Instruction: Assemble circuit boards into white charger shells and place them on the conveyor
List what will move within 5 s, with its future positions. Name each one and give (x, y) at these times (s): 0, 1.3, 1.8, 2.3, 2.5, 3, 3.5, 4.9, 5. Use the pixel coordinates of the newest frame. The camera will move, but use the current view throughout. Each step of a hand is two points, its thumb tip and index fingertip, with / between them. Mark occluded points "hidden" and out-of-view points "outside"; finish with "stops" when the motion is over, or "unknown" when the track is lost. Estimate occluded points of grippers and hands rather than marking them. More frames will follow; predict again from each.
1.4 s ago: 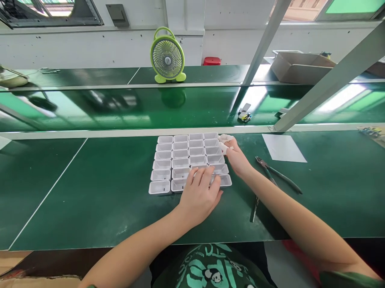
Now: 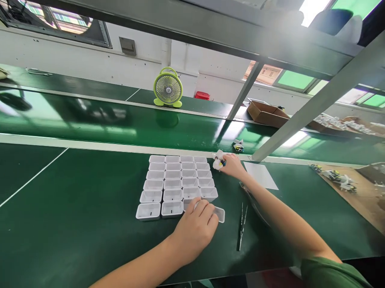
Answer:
white charger shell: (218, 214) (226, 232) (224, 227) (223, 215) (223, 214) stops
circuit board with white plug cap: (238, 146) (228, 155) (247, 156) (249, 213) (247, 206) (241, 204) (241, 206) (238, 203) (237, 204)
left hand: (211, 218)/(215, 219) (229, 244)/(223, 220) (226, 245)/(224, 215) (225, 235)/(227, 199) (222, 229)/(226, 196) (222, 228)/(225, 196) (222, 229)/(225, 195) stops
right hand: (220, 168)/(223, 164) (234, 156)/(238, 154) (245, 159)/(245, 153) (263, 239)/(251, 200) (255, 238)/(251, 198) (247, 233)/(245, 196) stops

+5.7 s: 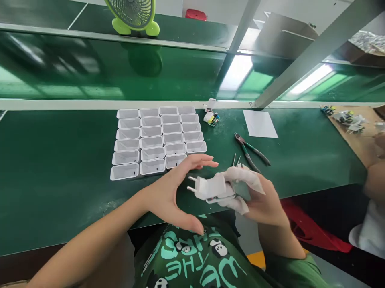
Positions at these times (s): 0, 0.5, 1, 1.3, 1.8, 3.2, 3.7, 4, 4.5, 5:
white charger shell: (220, 194) (210, 188) (219, 184) (219, 184) (212, 187) (210, 190) (207, 187) (208, 188) (210, 190) (216, 184)
circuit board with white plug cap: (210, 187) (199, 180) (208, 176) (211, 177) (213, 177) hidden hidden hidden hidden hidden
left hand: (206, 239)/(218, 162) (210, 182)/(205, 173) (206, 186)/(211, 191) (209, 189)/(211, 196) (216, 204)/(215, 183) (215, 204)/(220, 180) (220, 203)/(214, 175) (181, 196)/(191, 165) (178, 189)/(189, 164) (212, 206)/(218, 175)
right hand: (218, 199)/(219, 177) (207, 194)/(219, 173) (214, 191)/(226, 171) (214, 191)/(224, 173) (218, 192)/(211, 188) stops

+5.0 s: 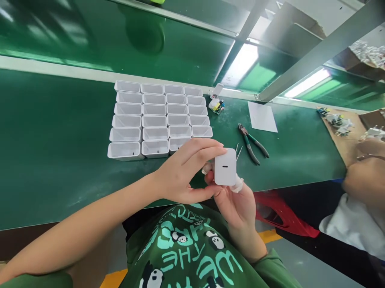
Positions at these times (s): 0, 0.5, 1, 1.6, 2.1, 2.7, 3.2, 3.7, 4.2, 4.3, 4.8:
white charger shell: (225, 167) (225, 166) (207, 165) (218, 165) (221, 162) (237, 168) (235, 165) (257, 150) (245, 64) (247, 54) (235, 22)
white charger shell: (177, 145) (177, 145) (177, 145) (177, 145) (177, 145) (177, 145) hidden hidden hidden hidden (210, 160)
circuit board with white plug cap: hidden hidden hidden hidden hidden (227, 159) (213, 156) (229, 152) (256, 44) (259, 28) outside
left hand: (221, 189)/(235, 154) (213, 183)/(232, 155) (203, 184)/(212, 147) (222, 188)/(234, 149) (223, 188)/(232, 147) (216, 174)/(216, 146) (218, 175)/(217, 138) (211, 172)/(216, 141) (195, 150)/(194, 146) (193, 148)/(187, 148) (202, 168)/(204, 170)
right hand: (229, 168)/(219, 155) (229, 168)/(221, 155) (220, 183)/(215, 175) (230, 167)/(222, 151) (226, 164)/(211, 152) (218, 183)/(235, 157) (220, 182)/(242, 154) (228, 169)/(239, 151) (239, 80)/(252, 63) (233, 84)/(243, 69) (231, 111)/(222, 103)

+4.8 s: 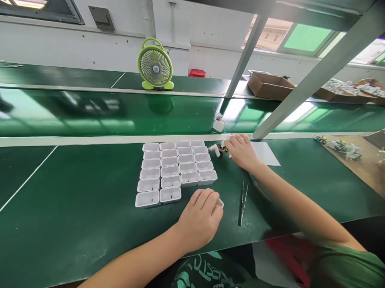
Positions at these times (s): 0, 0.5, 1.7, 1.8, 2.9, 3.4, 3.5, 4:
white charger shell: (220, 202) (218, 204) (219, 206) (220, 206) (219, 205) (221, 207) (224, 209) (230, 225)
circuit board with white plug cap: (220, 150) (222, 154) (221, 155) (221, 155) (220, 154) (239, 151) (259, 174) (260, 233)
left hand: (214, 211)/(216, 213) (217, 215)/(217, 194) (219, 217)/(219, 198) (219, 216)/(220, 198) (219, 216)/(217, 193) (223, 219)/(221, 194) (226, 221)/(226, 194) (230, 237)/(239, 206)
right hand: (232, 153)/(223, 147) (229, 158)/(231, 156) (223, 159)/(227, 161) (224, 160)/(226, 161) (222, 155)/(226, 153) (236, 158)/(234, 150) (259, 182)/(254, 158) (264, 256)/(265, 213)

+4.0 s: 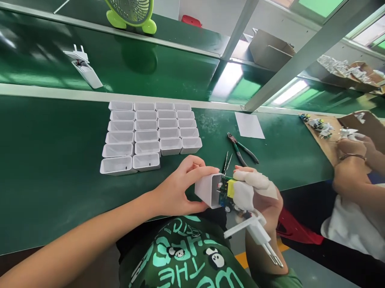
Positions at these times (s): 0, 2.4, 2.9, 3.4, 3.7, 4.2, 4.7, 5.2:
white charger shell: (208, 190) (210, 196) (209, 196) (211, 195) (218, 191) (212, 179) (200, 180) (209, 180)
circuit board with white plug cap: (239, 197) (231, 198) (230, 197) (221, 198) (213, 200) (205, 175) (196, 171) (198, 173)
left hand: (207, 201)/(220, 173) (210, 205)/(225, 177) (209, 204)/(223, 176) (210, 209)/(224, 180) (205, 216)/(221, 172) (205, 180)/(206, 166) (204, 192)/(208, 187) (206, 211)/(205, 209)
right hand: (238, 216)/(246, 178) (237, 219)/(241, 179) (235, 215)/(241, 179) (226, 212)/(226, 177) (217, 202)/(215, 182) (212, 188)/(223, 162) (201, 193)/(199, 168) (200, 187)/(193, 187)

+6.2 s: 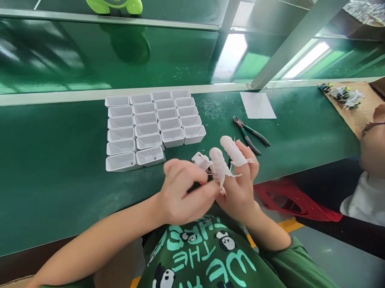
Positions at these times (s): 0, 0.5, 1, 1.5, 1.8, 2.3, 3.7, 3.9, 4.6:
white charger shell: (211, 171) (217, 167) (218, 168) (215, 167) (216, 168) (218, 170) (212, 168) (220, 168) (219, 168)
circuit board with white plug cap: (202, 162) (205, 164) (207, 161) (210, 164) (208, 164) (213, 164) (205, 162) (210, 163) (210, 164)
left hand: (213, 184)/(216, 185) (210, 166)/(203, 150) (212, 166)/(206, 151) (207, 158)/(210, 153) (208, 160)/(203, 153) (204, 170)/(221, 159) (198, 166)/(217, 164) (204, 174)/(213, 180) (213, 180)/(210, 185)
right hand: (215, 173)/(203, 163) (221, 183)/(233, 150) (218, 175)/(225, 154) (219, 175)/(224, 154) (219, 176)/(222, 155) (219, 176)/(224, 156) (220, 176)/(211, 169) (219, 176)/(219, 156) (220, 175)/(218, 162)

